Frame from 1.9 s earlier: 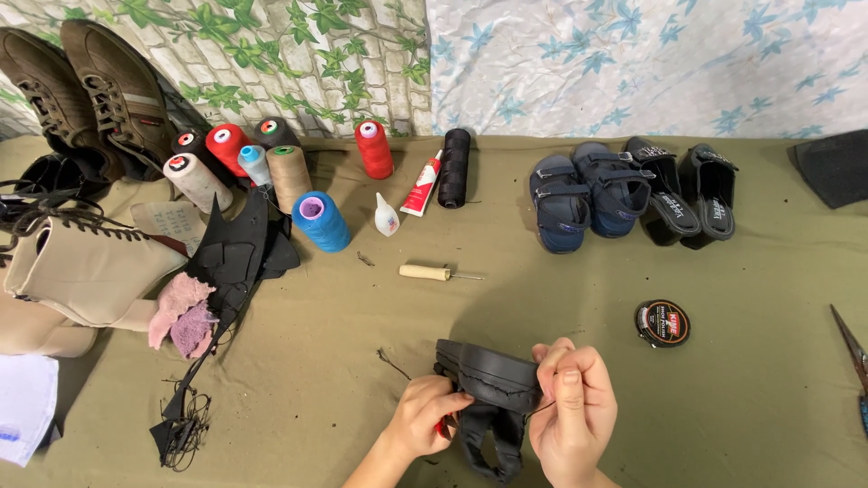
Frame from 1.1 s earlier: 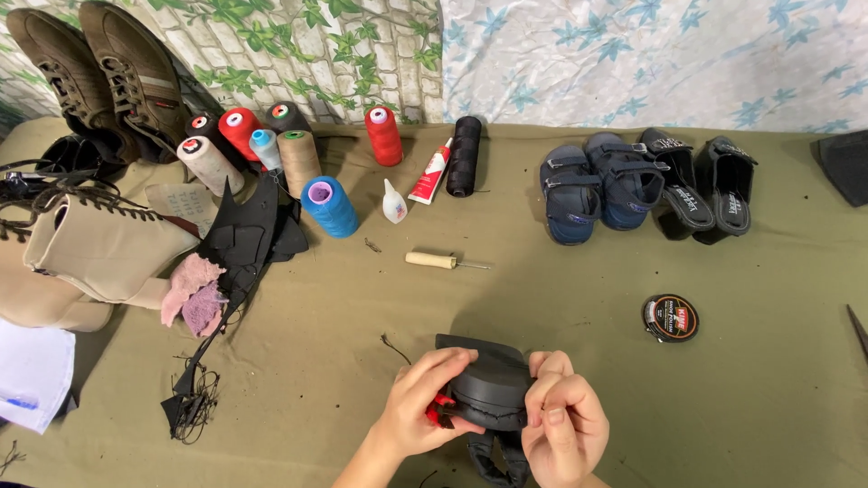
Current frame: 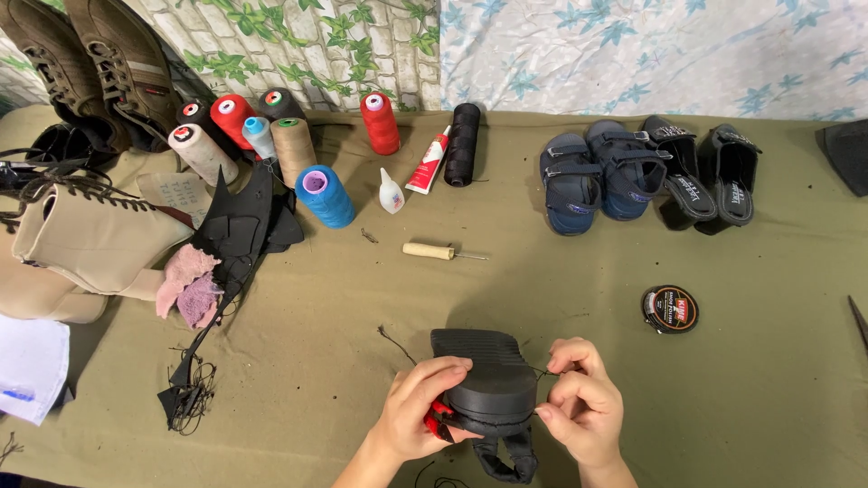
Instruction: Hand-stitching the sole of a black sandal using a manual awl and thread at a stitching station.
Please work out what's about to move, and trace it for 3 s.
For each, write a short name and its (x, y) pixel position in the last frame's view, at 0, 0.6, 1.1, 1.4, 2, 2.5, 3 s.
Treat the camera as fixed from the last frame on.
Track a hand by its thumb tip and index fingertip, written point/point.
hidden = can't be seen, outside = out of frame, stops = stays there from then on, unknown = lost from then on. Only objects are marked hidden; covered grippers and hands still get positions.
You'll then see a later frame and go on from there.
black cross-strap sandal: (488, 393) (465, 378) (487, 374) (487, 374) (487, 374) (497, 386) (478, 422)
red thread snips: (438, 420) (475, 293) (432, 284) (370, 277) (357, 289) stops
wooden-handled awl: (437, 252) (437, 252) (437, 252) (437, 252) (446, 247) (431, 415) (404, 388)
black stitching thread: (540, 371) (554, 325) (686, 377) stops
left hand: (483, 432)/(462, 371) (504, 304)/(501, 286) (443, 291)/(446, 270) (375, 280)/(365, 249) (435, 261)/(442, 243) (450, 427)/(431, 410) (417, 404)/(415, 381)
right hand: (542, 405)/(555, 413) (568, 345)/(568, 351) (835, 450)/(853, 439) (625, 388)/(626, 372) outside (524, 354)/(563, 314) (500, 409)/(526, 388)

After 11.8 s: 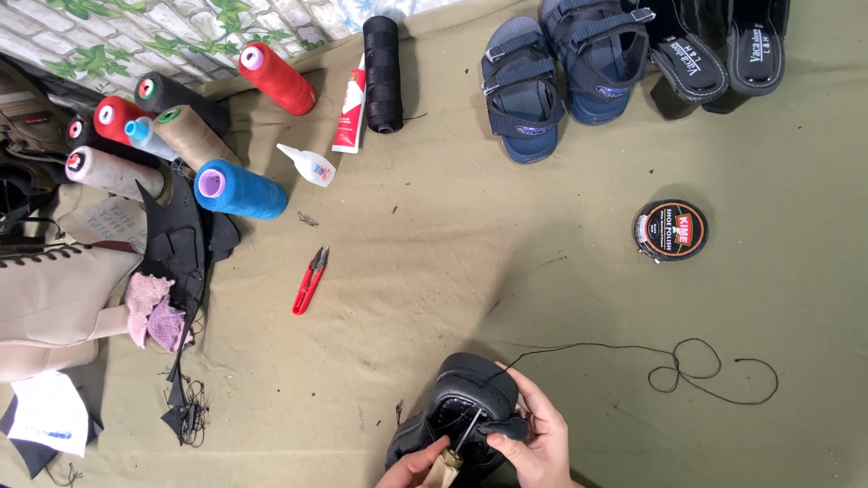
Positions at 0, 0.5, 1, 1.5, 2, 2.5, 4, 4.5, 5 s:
black cross-strap sandal: (461, 413) (460, 406) (462, 403) (472, 393) (477, 387) (483, 381) (465, 425) (459, 433) (466, 430)
wooden-handled awl: (446, 464) (446, 454) (446, 443) (456, 420) (452, 421) (463, 402) (450, 452) (449, 458) (461, 449)
black stitching thread: (667, 358) (667, 358) (667, 358) (667, 358) (667, 358) (667, 358) (569, 366) (631, 298) (566, 365)
right hand: (490, 438)/(505, 370) (486, 419)/(499, 359) (487, 416)/(497, 356) (492, 406)/(504, 346) (491, 405)/(504, 348) (492, 395)/(504, 340) (573, 377)/(586, 386) (668, 281)/(652, 277) (540, 339)/(522, 345)

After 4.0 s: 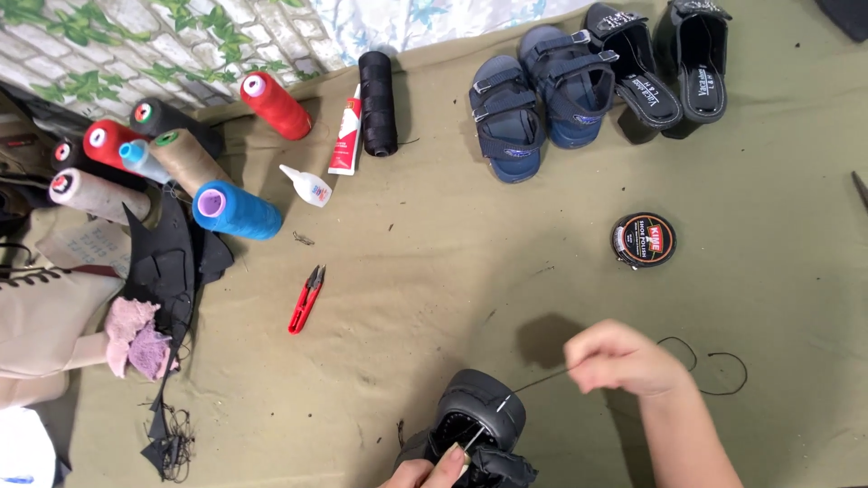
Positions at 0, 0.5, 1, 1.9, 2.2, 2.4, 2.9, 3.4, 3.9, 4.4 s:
black cross-strap sandal: (472, 431) (470, 435) (475, 434) (477, 435) (477, 432) (468, 424) (436, 350) (409, 359) (401, 353) (392, 344)
wooden-handled awl: (458, 458) (462, 460) (471, 452) (476, 452) (470, 447) (447, 427) (433, 387) (406, 389) (395, 382) (394, 361)
black stitching thread: (563, 371) (617, 301) (564, 365) (632, 360) (632, 360) (630, 365) (630, 385) (591, 383) (584, 380) (599, 396)
left hand: (458, 454)/(436, 449) (466, 472)/(464, 449) (459, 480)/(470, 445) (462, 475)/(475, 443) (453, 470)/(467, 437) (439, 451)/(447, 424) (431, 419)/(418, 380) (405, 423)/(389, 376) (388, 424)/(396, 364) (396, 390)/(376, 352)
right hand: (572, 376)/(584, 383) (652, 279)/(639, 275) (543, 338)/(525, 346) (527, 412)/(550, 408) (525, 411)/(541, 410) (511, 391)/(509, 383) (468, 355)/(495, 320) (434, 356)/(452, 332) (420, 343)/(437, 318) (403, 331)/(417, 306)

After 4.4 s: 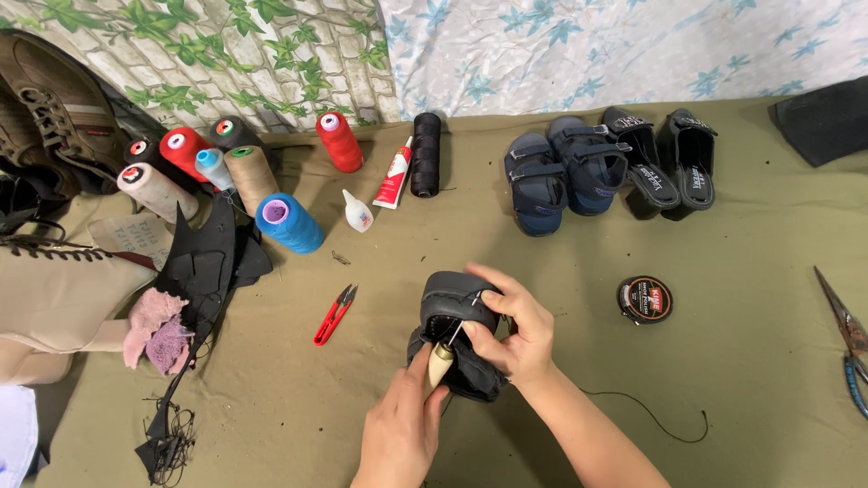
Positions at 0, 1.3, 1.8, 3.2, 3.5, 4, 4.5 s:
black cross-strap sandal: (458, 333) (448, 334) (449, 338) (475, 339) (491, 396) (503, 411) (502, 415)
wooden-handled awl: (439, 361) (428, 371) (430, 388) (436, 410) (445, 398) (469, 381) (451, 400)
left hand: (438, 388)/(425, 350) (429, 402)/(419, 366) (416, 406)/(449, 387) (434, 434)/(422, 394) (437, 425)/(435, 391) (451, 414)/(455, 386) (435, 435)/(439, 403)
right hand: (469, 323)/(484, 303) (458, 324)/(471, 305) (461, 328)/(476, 307) (515, 305)/(531, 291) (518, 339)/(524, 327) (535, 371)/(536, 351) (525, 380)/(539, 354)

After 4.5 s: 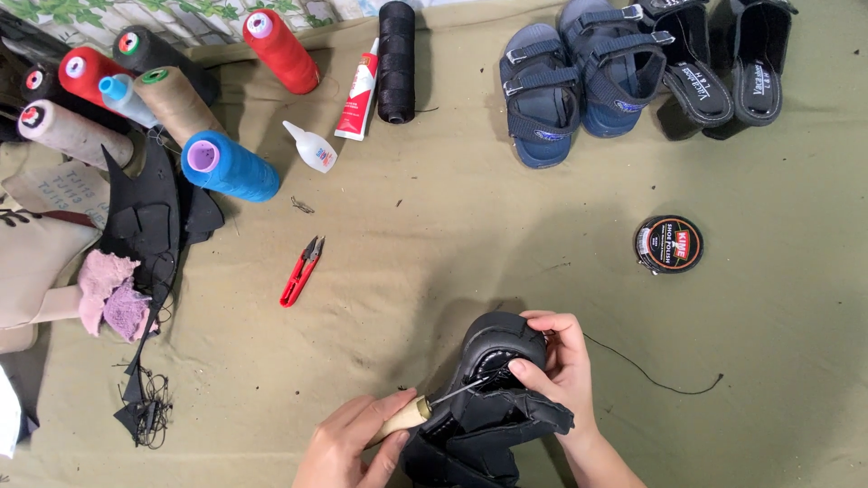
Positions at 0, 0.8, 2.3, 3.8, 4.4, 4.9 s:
black cross-strap sandal: (486, 404) (482, 413) (473, 398) (480, 378) (490, 425) (477, 417)
wooden-handled awl: (412, 412) (417, 414) (258, 367) (323, 360) stops
black stitching thread: (640, 369) (640, 369) (379, 353) (624, 363) (609, 403) (625, 383)
left hand: (405, 431)/(411, 392) (411, 432)/(427, 399) (271, 394)/(279, 377) (498, 415)/(454, 380) (520, 455)/(453, 465) (509, 446)/(433, 440)
right hand: (514, 364)/(533, 330) (508, 379)/(527, 342) (544, 308)/(534, 294) (529, 358)/(525, 345) (691, 457)/(674, 464) outside/(854, 470)

